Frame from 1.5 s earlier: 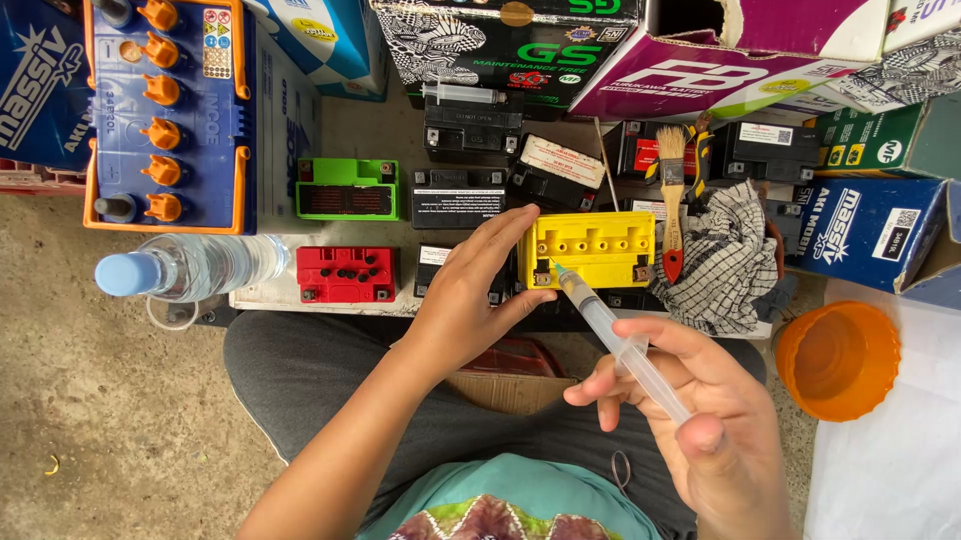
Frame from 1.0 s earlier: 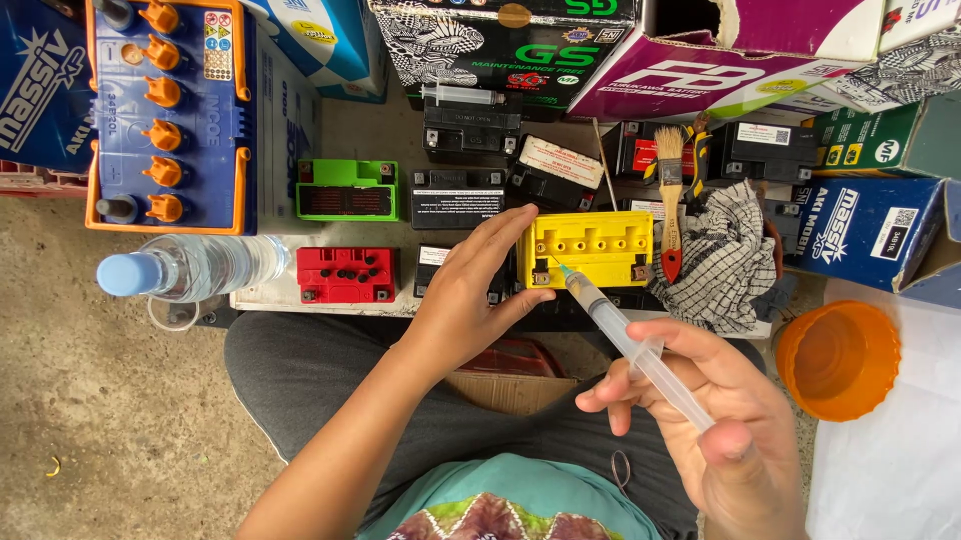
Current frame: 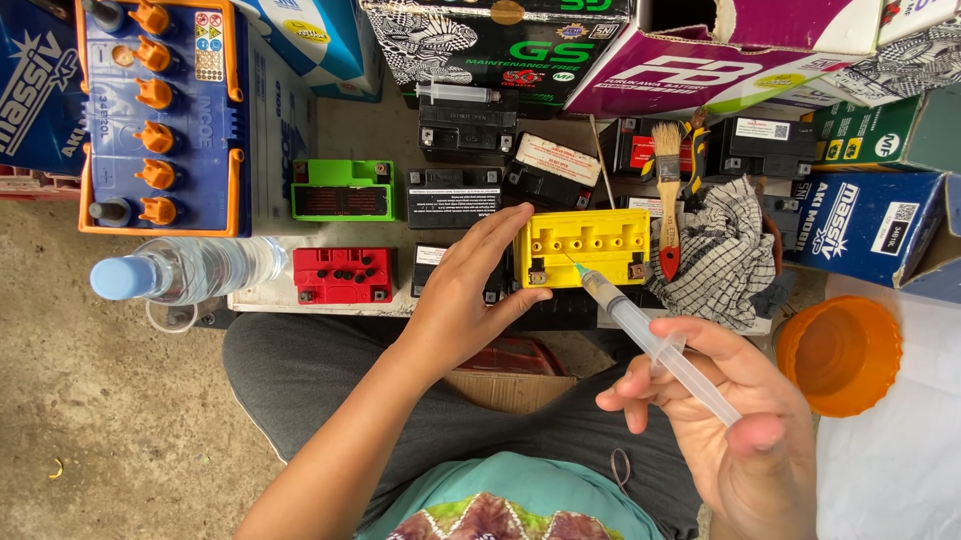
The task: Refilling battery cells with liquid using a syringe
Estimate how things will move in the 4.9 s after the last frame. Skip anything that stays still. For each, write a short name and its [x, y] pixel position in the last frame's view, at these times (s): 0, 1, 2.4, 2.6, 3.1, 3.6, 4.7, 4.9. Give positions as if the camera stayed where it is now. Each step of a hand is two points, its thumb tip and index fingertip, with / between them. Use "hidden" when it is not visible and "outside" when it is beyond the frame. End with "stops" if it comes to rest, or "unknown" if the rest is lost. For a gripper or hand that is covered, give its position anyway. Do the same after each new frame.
clear plastic syringe with green needle hub: [646, 334] [636, 331] [630, 325] [629, 324] [627, 319] [627, 317] [684, 283] [698, 263]
left hand: [547, 295]/[528, 207] [546, 296]/[527, 208] [546, 296]/[527, 208] [546, 296]/[527, 208] [547, 295]/[527, 207] [547, 297]/[527, 208] [546, 294]/[528, 207] [530, 309]/[523, 206]
right hand: [770, 428]/[657, 331] [725, 418]/[649, 328] [701, 396]/[646, 330] [696, 393]/[646, 331] [694, 385]/[647, 330] [686, 373]/[650, 329] [727, 318]/[722, 257] [772, 285]/[737, 245]

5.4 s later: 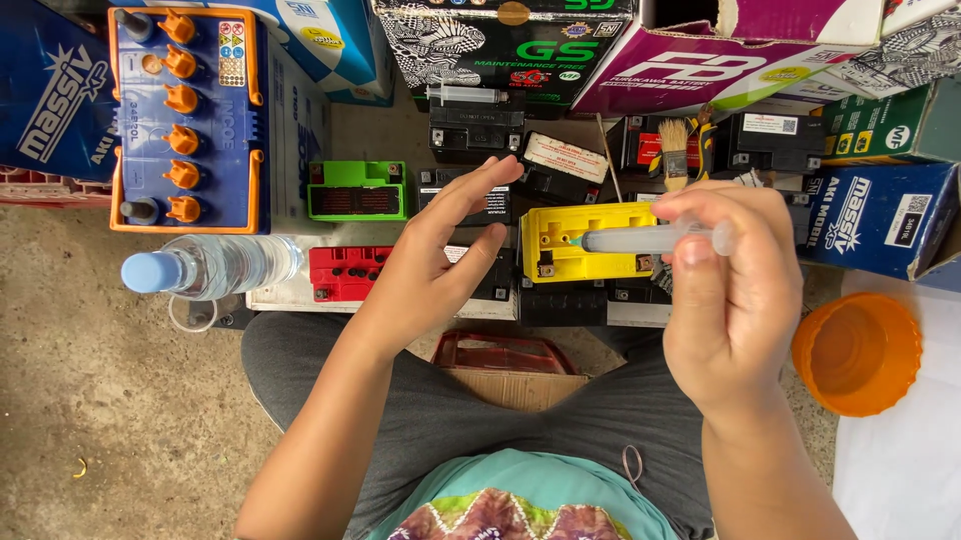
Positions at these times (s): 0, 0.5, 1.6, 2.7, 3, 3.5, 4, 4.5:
clear plastic syringe with green needle hub: [646, 240] [597, 225] [587, 187] [611, 175] [661, 164] [712, 187] [739, 200] [729, 205]
left hand: [495, 227]/[515, 166] [564, 251]/[586, 178] [574, 230]/[578, 202] [580, 222]/[612, 181] [535, 218]/[550, 153] [529, 215]/[552, 164] [581, 309]/[567, 145] [573, 296]/[561, 204]
right hand: [701, 237]/[670, 212] [624, 215]/[615, 183] [609, 167]/[591, 137] [641, 148]/[617, 153] [729, 126]/[685, 121] [802, 164]/[754, 151] [841, 186]/[793, 167] [831, 190]/[790, 176]

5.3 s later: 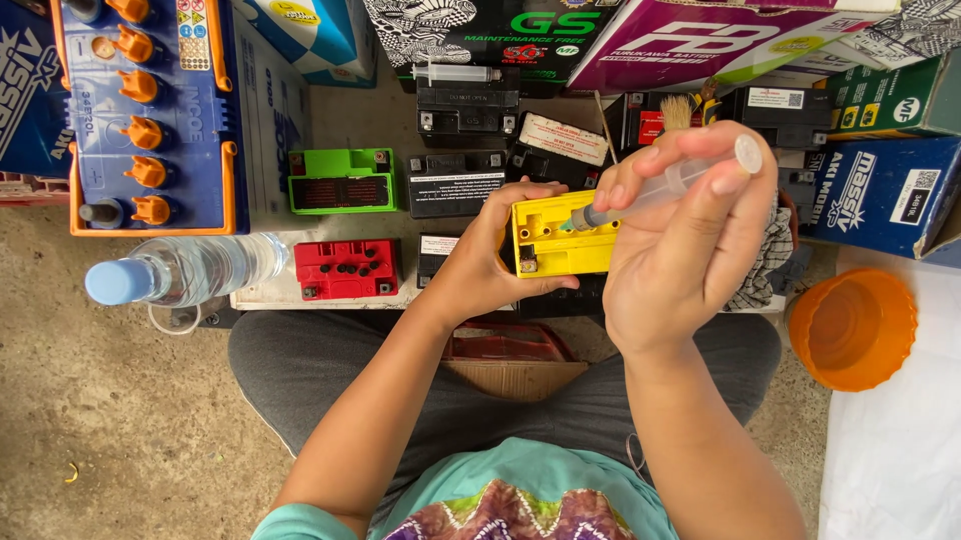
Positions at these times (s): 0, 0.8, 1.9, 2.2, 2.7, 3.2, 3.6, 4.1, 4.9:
clear plastic syringe with green needle hub: [658, 189] [643, 194] [713, 208] [700, 209] [683, 221] [675, 227] [674, 229] [787, 309] [909, 420]
left hand: [573, 290]/[548, 192] [569, 288]/[547, 194] [580, 291]/[564, 193] [582, 290]/[567, 194] [583, 289]/[566, 195] [583, 290]/[565, 194] [584, 289]/[567, 194] [593, 287]/[566, 166] [841, 454]/[872, 434]
right hand: [736, 173]/[679, 156] [714, 182]/[661, 176] [859, 225]/[739, 201] [834, 200]/[712, 200] [773, 201]/[740, 185] [741, 206]/[741, 192] [725, 209]/[740, 198] [771, 310]/[848, 293] [866, 425]/[923, 422]

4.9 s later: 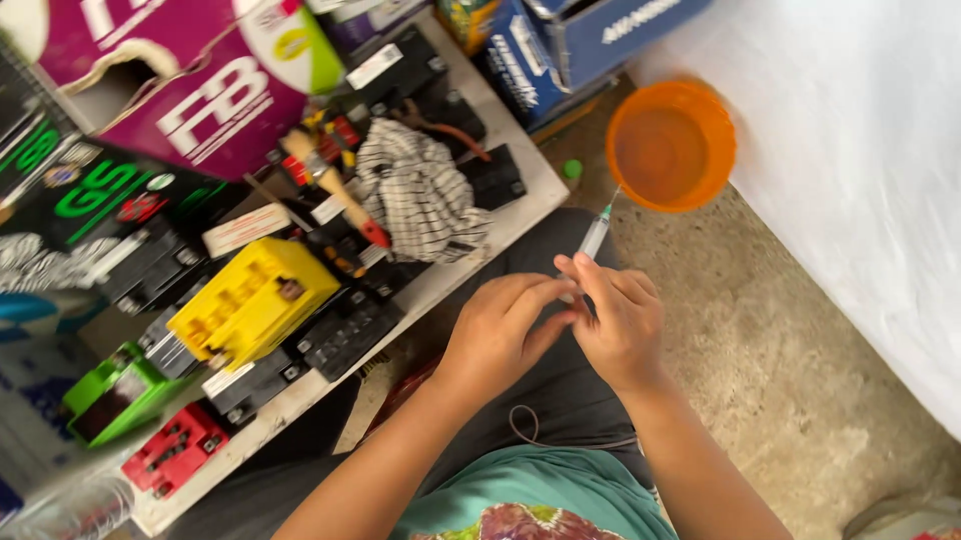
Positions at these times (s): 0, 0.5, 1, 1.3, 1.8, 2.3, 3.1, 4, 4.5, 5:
clear plastic syringe with green needle hub: [590, 249] [656, 207] [672, 200] [668, 180] [657, 173] [654, 172] [650, 167] [652, 167] [649, 166] [645, 172]
left hand: [577, 315]/[574, 283] [643, 256]/[643, 245] [643, 236]/[643, 229] [642, 219]/[639, 204] [628, 204]/[629, 191] [627, 204]/[625, 190] [622, 199]/[620, 188] [617, 207]/[621, 203] [625, 219]/[612, 220] [629, 220]/[613, 223]
right hand: [573, 277]/[580, 249] [643, 249]/[649, 208] [648, 232]/[648, 209] [648, 218]/[645, 194] [647, 206]/[635, 184] [648, 196]/[634, 181] [641, 192]/[633, 176] [640, 190]/[633, 184] [648, 188]/[632, 171] [651, 184]/[636, 170]

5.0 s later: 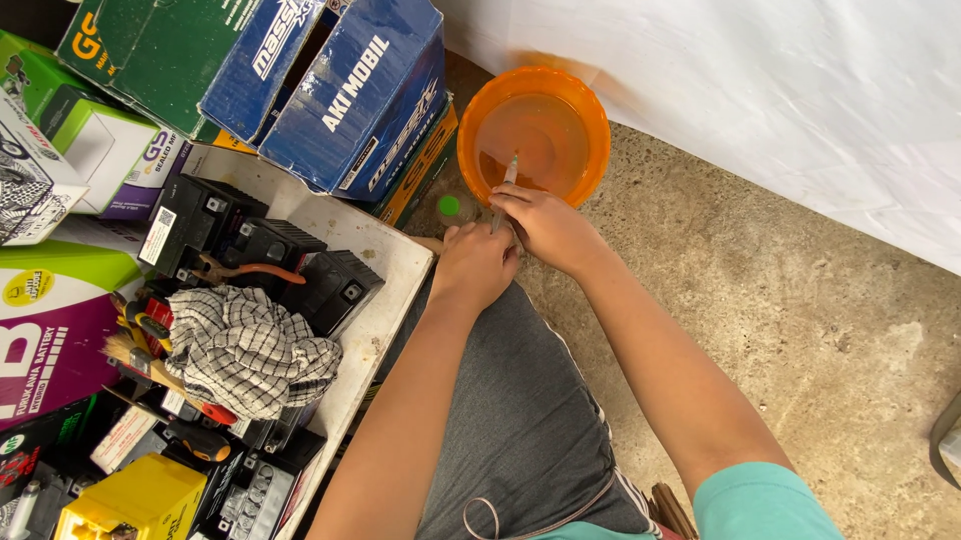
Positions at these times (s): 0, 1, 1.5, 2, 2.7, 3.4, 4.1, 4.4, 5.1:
left hand: [514, 247]/[500, 256] [503, 249]/[497, 256] [498, 257]/[495, 264] stops

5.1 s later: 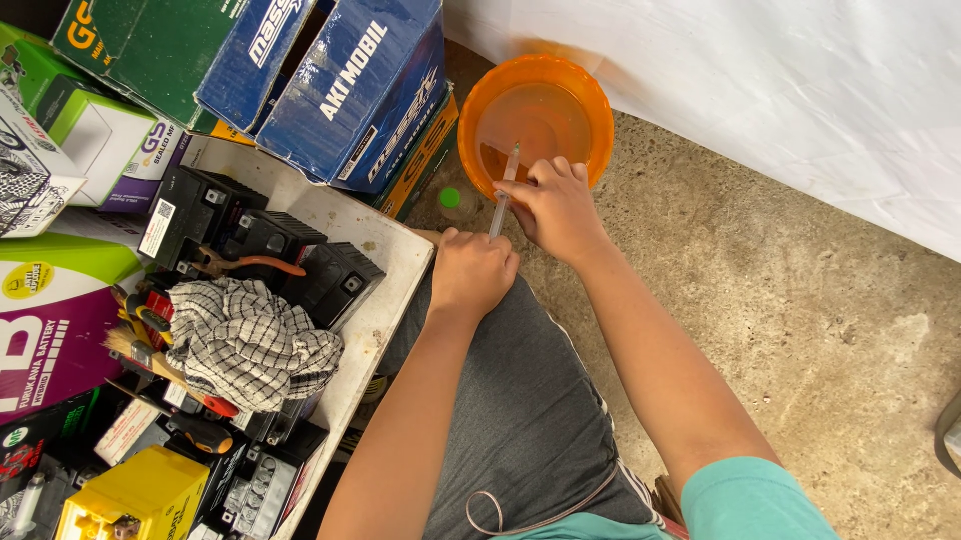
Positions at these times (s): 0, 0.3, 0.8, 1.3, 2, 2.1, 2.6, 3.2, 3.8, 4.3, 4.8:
clear plastic syringe with green needle hub: [505, 195] [504, 195] [505, 196] [504, 195] [505, 194] [505, 195] [506, 198] [459, 334] outside outside outside
left hand: [500, 251]/[496, 259] [500, 251]/[496, 259] [499, 251]/[496, 258] [499, 251]/[496, 258] [499, 252]/[496, 260] [499, 251]/[496, 259] [495, 265]/[491, 277] [439, 426]/[408, 396] outside outside outside
right hand: [512, 206]/[503, 189] [511, 206]/[503, 189] [511, 206]/[503, 189] [513, 207]/[504, 189] [512, 207]/[504, 189] [512, 207]/[505, 189] [512, 213]/[500, 196] [458, 330]/[440, 306] outside outside outside

